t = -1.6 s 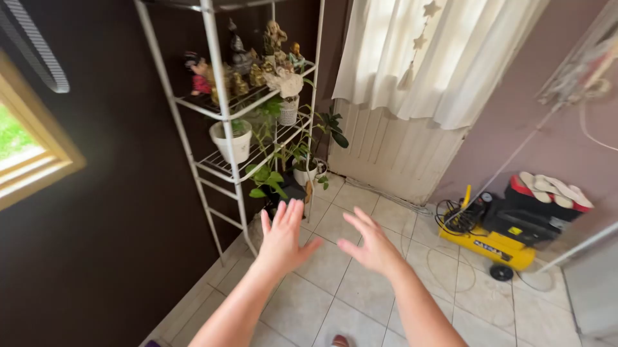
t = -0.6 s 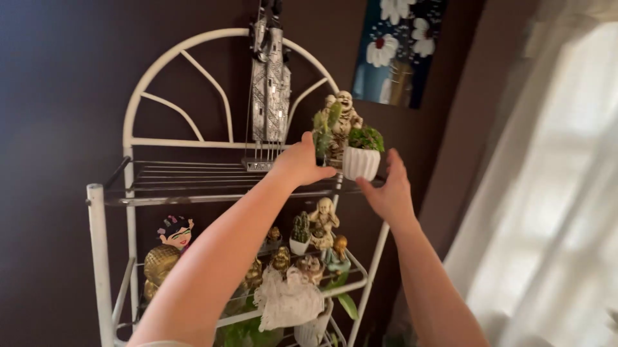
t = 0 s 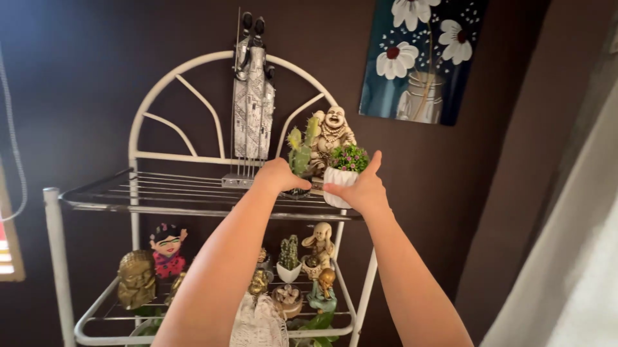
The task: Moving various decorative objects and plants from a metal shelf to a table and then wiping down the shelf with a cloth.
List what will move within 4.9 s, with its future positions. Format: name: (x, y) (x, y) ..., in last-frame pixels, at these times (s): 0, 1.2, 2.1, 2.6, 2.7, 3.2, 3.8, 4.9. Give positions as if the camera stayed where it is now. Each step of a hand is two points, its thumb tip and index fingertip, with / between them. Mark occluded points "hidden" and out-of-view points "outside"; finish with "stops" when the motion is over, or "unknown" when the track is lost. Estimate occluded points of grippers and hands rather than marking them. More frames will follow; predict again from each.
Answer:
flowering plant in white ribbed pot: (345, 177) outside hidden hidden hidden hidden hidden hidden
right hand: (324, 189)/(384, 153) outside unknown

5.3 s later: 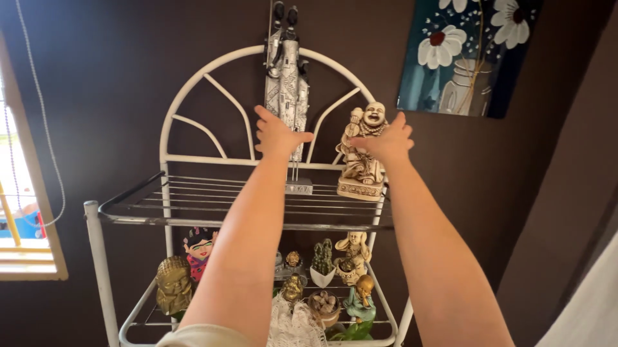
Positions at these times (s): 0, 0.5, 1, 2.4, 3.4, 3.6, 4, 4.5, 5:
tall silver and black statue: (287, 98) (279, 90) (62, 41) hidden hidden hidden hidden hidden hidden
ivory laughing Buddha statue: (364, 151) (365, 146) (268, 135) hidden hidden hidden hidden hidden hidden
left hand: (311, 137)/(253, 106) (305, 134)/(252, 107) (151, 78)/outside unknown
right hand: (351, 144)/(405, 114) (356, 145)/(389, 117) (270, 169)/(304, 106) unknown

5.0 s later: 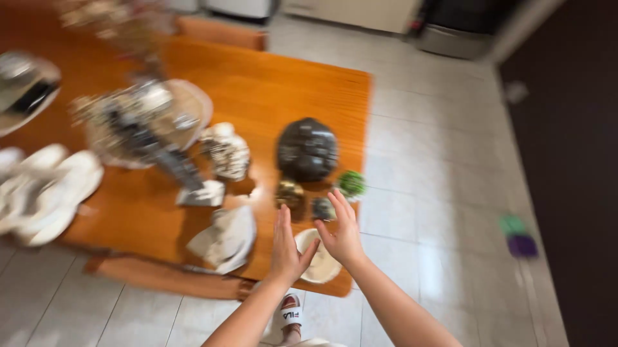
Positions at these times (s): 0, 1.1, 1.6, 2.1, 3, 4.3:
left hand: (317, 240)/(285, 209) outside outside outside outside outside
right hand: (318, 223)/(331, 194) outside outside outside outside outside

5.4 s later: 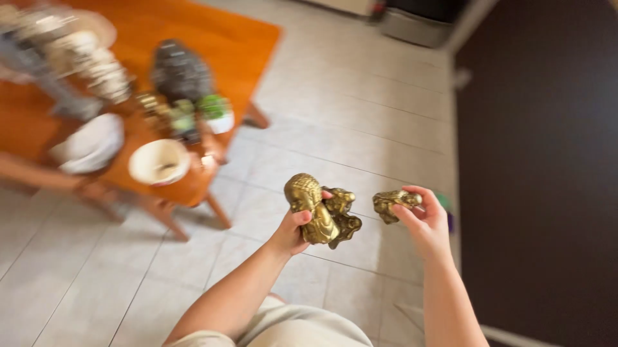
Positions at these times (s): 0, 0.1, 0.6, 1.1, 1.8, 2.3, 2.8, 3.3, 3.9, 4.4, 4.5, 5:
larger gold Buddha with textured head: (310, 207) (268, 193) (208, 115) (219, 29) outside outside outside (163, 8) (177, 26) (175, 15) (169, 9) (176, 20)
small gold Buddha figurine: (338, 201) (299, 185) (236, 115) (234, 41) (191, 7) (170, 3) (166, 14) (168, 27) (158, 63) stops
small gold Buddha figurine: (345, 228) (308, 211) (249, 131) (248, 51) (200, 10) (182, 2) (155, 42) stops
small gold Buddha figurine: (395, 204) (354, 178) (275, 96) (242, 36) (180, 42) (174, 32) stops
left hand: (306, 215)/(326, 197) (268, 200)/(289, 181) (216, 133)/(229, 119) (227, 57)/(229, 52) (197, 14)/(189, 18) (179, 8)/(169, 15) (177, 17)/(165, 26) (178, 26)/(167, 34) (193, 39)/(185, 45) (199, 38)/(181, 43) (197, 44)/(169, 51) (215, 51)/(187, 66)
right hand: (393, 208)/(401, 190) (355, 180)/(360, 163) (274, 96)/(278, 83) (241, 39)/(240, 27) (179, 44)/(176, 35) (185, 16)/(177, 31) (155, 43)/(142, 37) (176, 31)/(164, 41) (158, 62)/(147, 60) (192, 32)/(167, 30) (187, 38)/(165, 26) (188, 46)/(168, 30)

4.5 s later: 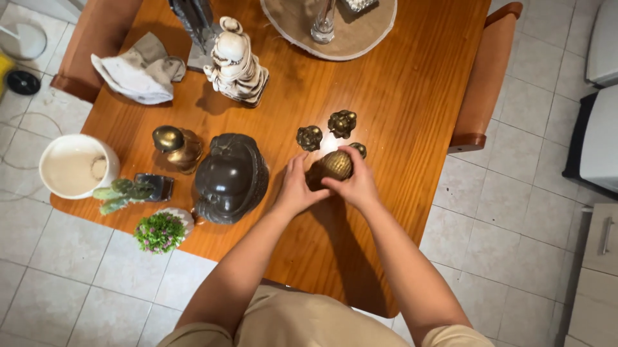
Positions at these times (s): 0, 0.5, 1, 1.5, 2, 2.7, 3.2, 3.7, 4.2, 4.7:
larger gold Buddha with textured head: (334, 167) (334, 168) (318, 182) stops
left hand: (329, 192)/(308, 153) (322, 217)/(290, 179) (194, 291)/(166, 276) outside outside unknown
right hand: (321, 184)/(336, 151) (321, 180)/(343, 149) (211, 271)/(200, 251) outside outside unknown

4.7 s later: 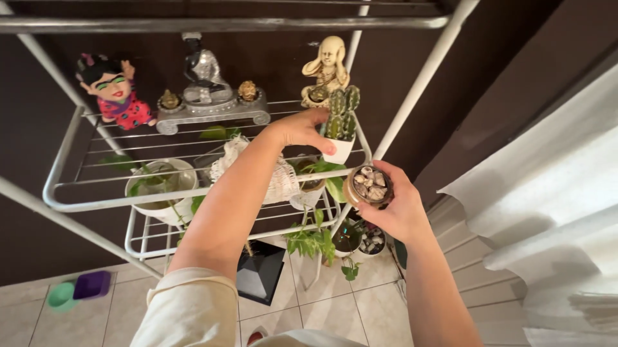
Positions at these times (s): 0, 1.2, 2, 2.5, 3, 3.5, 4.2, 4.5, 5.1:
cactus in white pot: (340, 125) outside hidden hidden hidden hidden hidden hidden hidden
round jar of pebbles: (369, 185) outside hidden hidden hidden hidden hidden hidden hidden
left hand: (331, 152)/(344, 124) outside unknown
right hand: (361, 204)/(378, 162) outside unknown

